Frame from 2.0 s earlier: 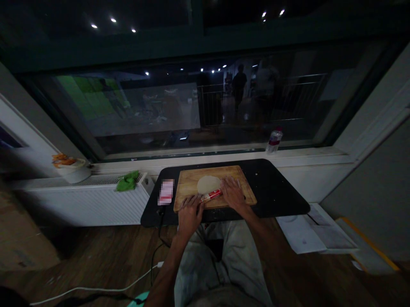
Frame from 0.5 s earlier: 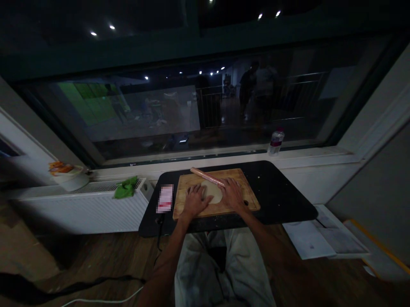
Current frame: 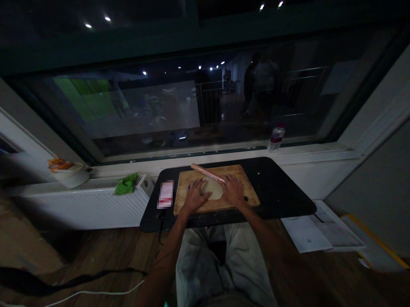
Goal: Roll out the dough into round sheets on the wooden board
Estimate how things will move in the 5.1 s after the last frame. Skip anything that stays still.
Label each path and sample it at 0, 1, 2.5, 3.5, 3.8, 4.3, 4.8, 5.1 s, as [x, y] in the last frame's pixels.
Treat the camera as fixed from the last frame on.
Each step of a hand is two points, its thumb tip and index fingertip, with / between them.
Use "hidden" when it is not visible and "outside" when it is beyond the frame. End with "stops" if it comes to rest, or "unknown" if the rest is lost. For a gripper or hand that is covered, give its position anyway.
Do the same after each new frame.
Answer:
wooden rolling pin with red and white label: [213, 177] [213, 174] [210, 185] [209, 190] stops
left hand: [209, 192]/[206, 181] [201, 186]/[198, 181] [198, 183]/[198, 180] [191, 186]/[193, 184] [195, 184]/[195, 183] unknown

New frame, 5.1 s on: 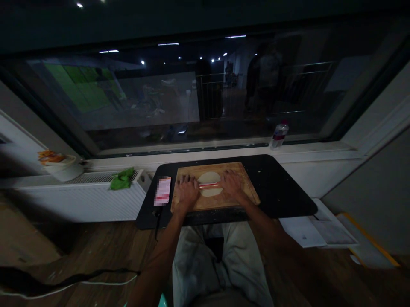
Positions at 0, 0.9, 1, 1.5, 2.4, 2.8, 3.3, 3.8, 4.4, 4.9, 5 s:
wooden rolling pin with red and white label: [209, 185] [210, 191] [211, 191] [211, 192] [212, 191] [211, 194] [211, 193] [210, 186] stops
left hand: [195, 181]/[196, 178] [196, 187]/[196, 181] [196, 186]/[196, 182] [196, 186]/[198, 182] [200, 178]/[203, 174] [198, 180]/[201, 176] [197, 182]/[199, 179] [197, 183]/[198, 179] stops
right hand: [223, 176]/[221, 173] [226, 187]/[225, 183] [226, 185]/[225, 181] [227, 190]/[227, 182] [224, 197]/[224, 187] [223, 199]/[222, 188] [223, 197]/[222, 187] [222, 177]/[222, 175] [223, 176]/[222, 171] [224, 181]/[224, 174] [224, 182]/[224, 175]

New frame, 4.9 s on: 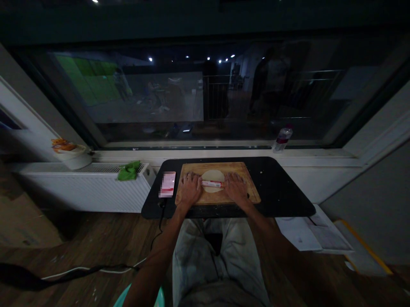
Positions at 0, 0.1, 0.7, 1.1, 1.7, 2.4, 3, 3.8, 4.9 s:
wooden rolling pin with red and white label: [213, 184] [213, 184] [212, 187] [212, 190] [208, 191] [205, 192] [206, 193] [214, 186] [213, 178]
right hand: [227, 179]/[226, 173] [227, 180]/[227, 173] [225, 190]/[225, 184] [224, 197]/[223, 189] [218, 206]/[213, 195] [210, 212]/[206, 197] [210, 211]/[206, 195] [225, 184]/[225, 177] [228, 161]/[228, 162]

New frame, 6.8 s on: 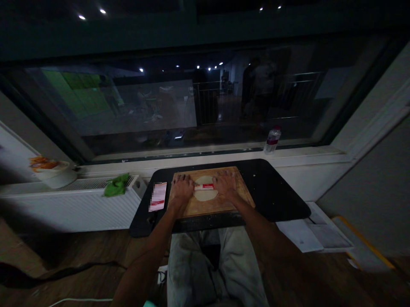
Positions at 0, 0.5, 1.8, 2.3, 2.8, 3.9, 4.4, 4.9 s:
wooden rolling pin with red and white label: [205, 187] [204, 185] [205, 197] [205, 194] [204, 189] [205, 196] [206, 192] [205, 183]
left hand: [190, 180]/[190, 178] [192, 181]/[192, 178] [190, 192]/[190, 189] [193, 193]/[191, 183] [194, 185]/[189, 176] [194, 196]/[194, 191] [195, 192]/[194, 184] [197, 182]/[197, 177]
right hand: [214, 177]/[216, 175] [211, 175]/[215, 172] [216, 193]/[217, 185] [212, 190]/[215, 181] [209, 184]/[214, 175] [212, 196]/[214, 187] [211, 189]/[212, 180] [210, 173]/[214, 169]

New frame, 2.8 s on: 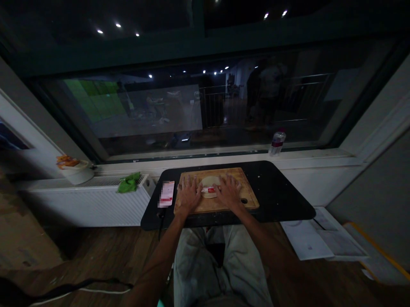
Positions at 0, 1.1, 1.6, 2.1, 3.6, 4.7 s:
left hand: [200, 184]/[196, 176] [200, 195]/[200, 190] [201, 191]/[200, 184] [203, 182]/[203, 177] unknown
right hand: [215, 184]/[219, 176] [217, 196]/[219, 187] [216, 189]/[218, 181] [216, 174]/[219, 170] [214, 179]/[216, 176] [212, 198]/[215, 187]

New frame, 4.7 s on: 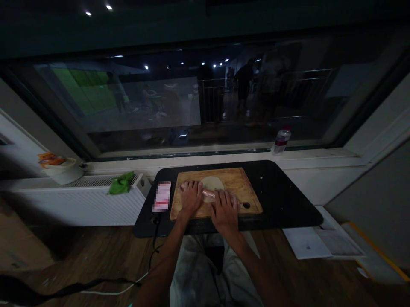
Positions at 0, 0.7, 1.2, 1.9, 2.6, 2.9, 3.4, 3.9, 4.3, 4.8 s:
wooden rolling pin with red and white label: [209, 194] [209, 191] [207, 183] [207, 187] [207, 196] [207, 191] [205, 184] [206, 192] [206, 196] [207, 187]
right hand: [211, 200]/[214, 188] [211, 195]/[213, 184] [210, 175]/[213, 171] [210, 183]/[212, 179] [206, 210]/[209, 193] [208, 192]/[210, 182] [207, 174]/[210, 170] [207, 202]/[209, 189] [209, 208]/[210, 193] [212, 180]/[213, 176]

